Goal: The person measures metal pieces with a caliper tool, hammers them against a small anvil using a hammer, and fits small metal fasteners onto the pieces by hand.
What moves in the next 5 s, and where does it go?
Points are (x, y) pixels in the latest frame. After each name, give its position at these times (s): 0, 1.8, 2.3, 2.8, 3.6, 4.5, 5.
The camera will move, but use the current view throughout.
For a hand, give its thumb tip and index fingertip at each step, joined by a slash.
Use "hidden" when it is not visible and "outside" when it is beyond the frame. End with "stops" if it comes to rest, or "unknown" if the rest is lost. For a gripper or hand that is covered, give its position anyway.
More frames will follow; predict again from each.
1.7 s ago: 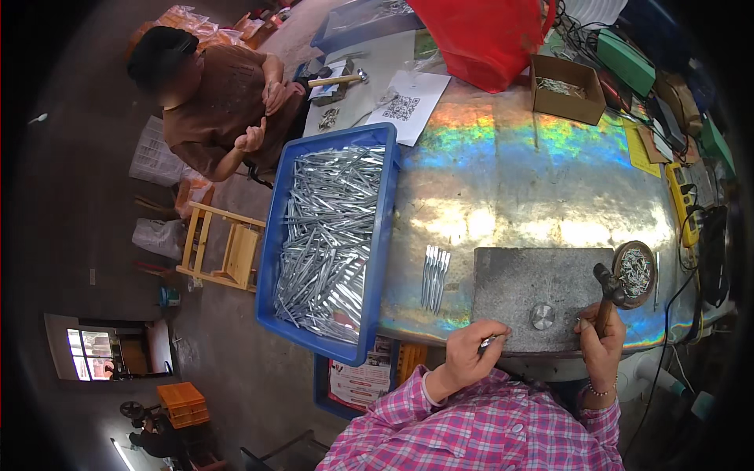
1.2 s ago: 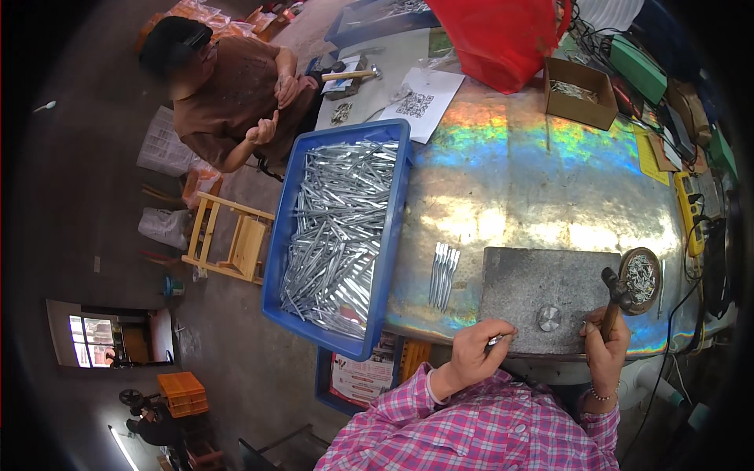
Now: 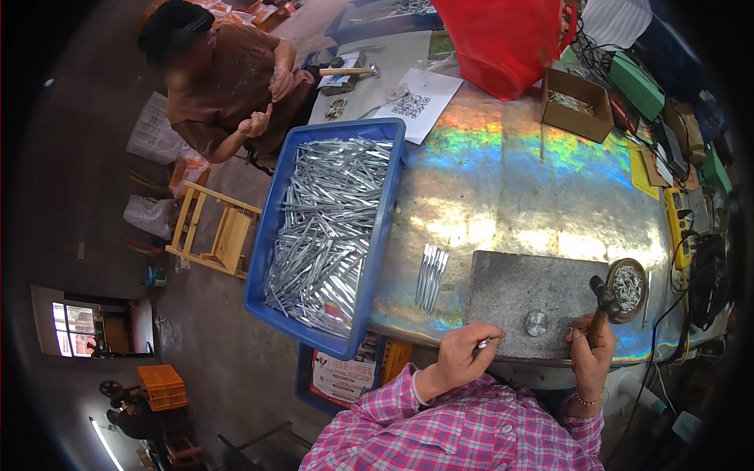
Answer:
ball-peen hammer with wooden handle: (601, 316) (601, 314) (601, 315) (597, 314) (594, 315) (594, 302) (590, 311)
left hand: (494, 338)/(497, 332) (493, 338)/(497, 332) (493, 338)/(496, 332) (491, 337)/(495, 328) (501, 356)/(510, 353) outside (477, 343)/(502, 334)

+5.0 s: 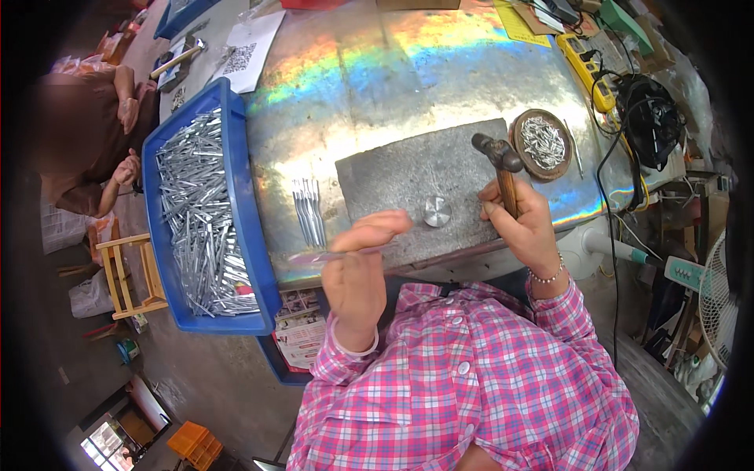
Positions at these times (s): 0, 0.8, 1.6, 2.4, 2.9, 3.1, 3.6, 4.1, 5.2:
ball-peen hammer with wooden handle: (504, 178) (519, 175) (511, 193) (485, 224) (510, 198) (508, 196) (490, 197) (493, 193) (485, 228)
slim silver metal workpiece: (342, 253) (404, 225) (393, 247) (420, 232) (399, 232) (366, 244) (393, 269) (375, 245) (405, 242)
left hand: (349, 265)/(380, 243) (412, 229)/(410, 218) (410, 255)/(415, 234) (446, 255)/(447, 254) (425, 246)/(432, 239) (393, 246)/(397, 232) (410, 253)/(412, 241) (407, 253)/(407, 240) (410, 243)/(424, 234)
right hand: (492, 205)/(487, 195) (503, 205)/(499, 197) (488, 228)/(488, 220) (458, 254)/(459, 245) (482, 232)/(486, 234) (486, 227)/(489, 231) (473, 231)/(476, 232) (470, 228)/(472, 231) (440, 252)/(449, 228)

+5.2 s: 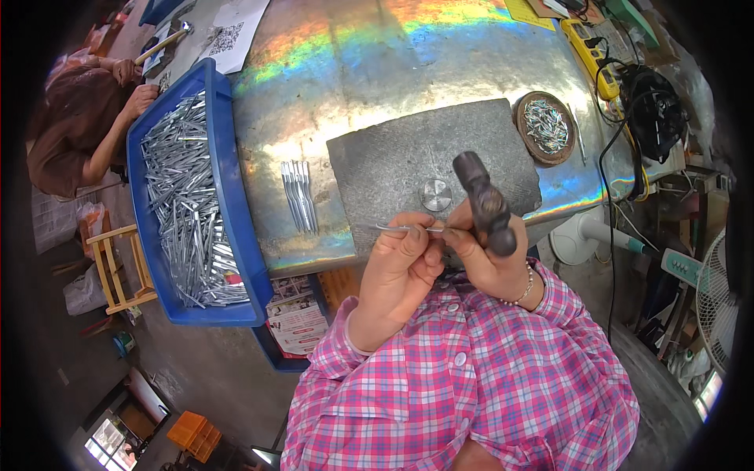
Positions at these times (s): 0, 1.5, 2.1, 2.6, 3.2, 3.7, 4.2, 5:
ball-peen hammer with wooden handle: (488, 214) (500, 182) (497, 185) (497, 185) (470, 249) (454, 255) (516, 220) (535, 252)
slim silver metal workpiece: (403, 228) (389, 203) (389, 205) (426, 233) hidden hidden (457, 216) (455, 215)
left hand: (408, 229)/(423, 219) (423, 204)/(423, 197) (421, 204)/(422, 199) (429, 211)/(438, 204) (445, 226)/(450, 207) (454, 227)/(446, 215) (433, 210)/(449, 205) (434, 208)/(449, 205)
right hand: (440, 239)/(449, 214) (478, 207)/(481, 190) (477, 210)/(478, 189) (477, 210)/(479, 188) (461, 271)/(469, 236) (461, 257)/(462, 234) (514, 250)/(517, 206) (543, 281)/(543, 227)

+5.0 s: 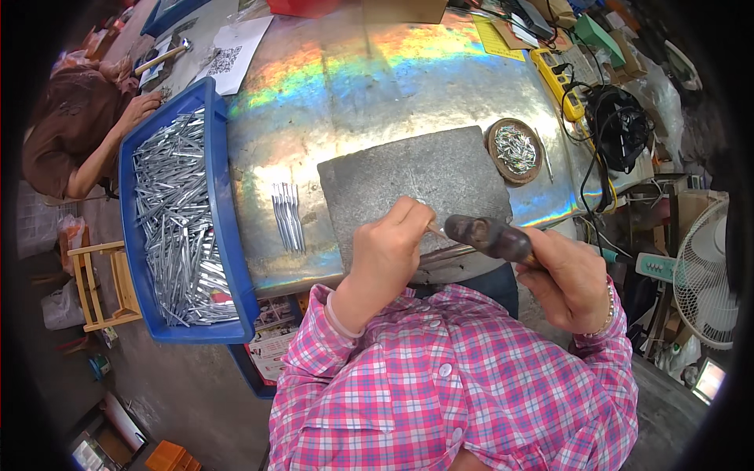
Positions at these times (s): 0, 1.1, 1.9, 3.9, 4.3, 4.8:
ball-peen hammer with wooden handle: (509, 247) (506, 228) (497, 249) (462, 184) stops
slim silver metal workpiece: (435, 231) (430, 232) (426, 227) (404, 193) (404, 182) (435, 223)
slim silver caliper tool: (547, 153) (547, 153) (547, 153) (547, 153) (561, 153) (521, 221)
left hand: (416, 225)/(429, 221) (415, 228)/(425, 222) (419, 227)/(427, 224) (424, 211)/(418, 199) (429, 218)/(425, 203) (433, 243)/(441, 223)
right hand: (520, 280)/(514, 229) (502, 265)/(501, 216) (516, 283)/(513, 230) (543, 143)/(548, 143) (556, 147)/(561, 145) (504, 239)/(493, 235)

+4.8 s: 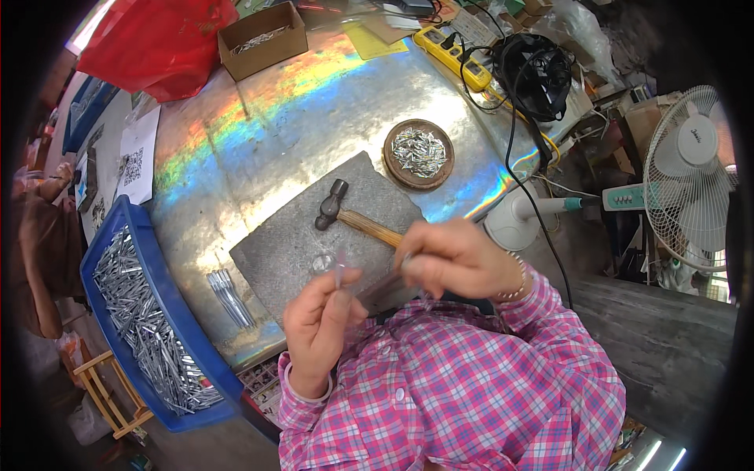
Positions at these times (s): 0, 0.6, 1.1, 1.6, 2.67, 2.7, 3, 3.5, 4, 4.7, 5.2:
slim silver metal workpiece: (342, 274) (360, 282) (364, 287) (364, 294) (359, 266) (360, 266) (368, 280) (385, 317) (403, 313) (427, 307) (441, 297)
slim silver caliper tool: (406, 259) (358, 281) (351, 289) (358, 289) (363, 248) (365, 248) (377, 268) hidden hidden hidden hidden
left hand: (345, 295)/(348, 271) (353, 297)/(355, 282) (365, 305)/(364, 296) (363, 285)/(363, 283) (366, 244)/(358, 250) (366, 243)/(357, 247) (387, 278)/(376, 268) (392, 307)/(380, 291) (406, 296)/(392, 284) (431, 288)/(420, 277) (443, 280)/(434, 272)
right hand: (413, 268)/(402, 267) (370, 285)/(373, 273) (363, 295)/(370, 283) (351, 250)/(367, 253) (357, 203)/(369, 210) (357, 201)/(369, 207) (365, 223)/(375, 226) (387, 276)/(391, 272) (407, 271)/(405, 268) (435, 264)/(439, 261) (446, 259)/(448, 257)

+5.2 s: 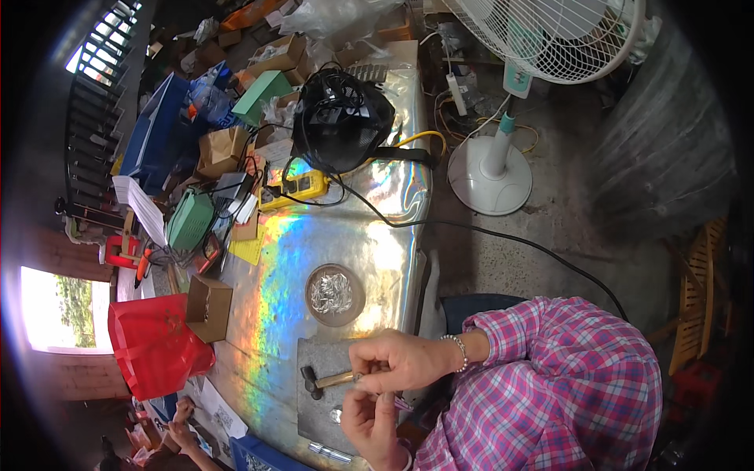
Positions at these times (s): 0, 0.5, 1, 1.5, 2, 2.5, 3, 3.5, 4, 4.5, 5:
slim silver metal workpiece: (396, 400) (386, 383) (370, 391) (366, 399) (349, 425) (350, 433) (350, 431) (359, 431) (347, 437) (333, 436) (338, 432)
slim silver caliper tool: hidden hidden (349, 397) (346, 405) (331, 429) (331, 442) (334, 436) (333, 426) (356, 244) (314, 310) (314, 310)
left hand: (386, 391)/(377, 390) (377, 376)/(370, 375) (366, 384)/(368, 385) (357, 390)/(364, 391) (336, 421)/(344, 415) (341, 430)/(347, 427) (338, 428)/(347, 425) (353, 426)/(350, 427) (358, 426)/(353, 429) (341, 424)/(342, 420) (344, 421)/(346, 420)
right hand: (362, 390)/(372, 378) (351, 363)/(362, 358) (338, 366)/(350, 364) (331, 373)/(343, 372) (315, 402)/(328, 397) (317, 412)/(326, 408) (318, 407)/(329, 406) (317, 392)/(328, 388) (331, 233)/(337, 222) (364, 366)/(338, 366) (360, 368)/(338, 362)

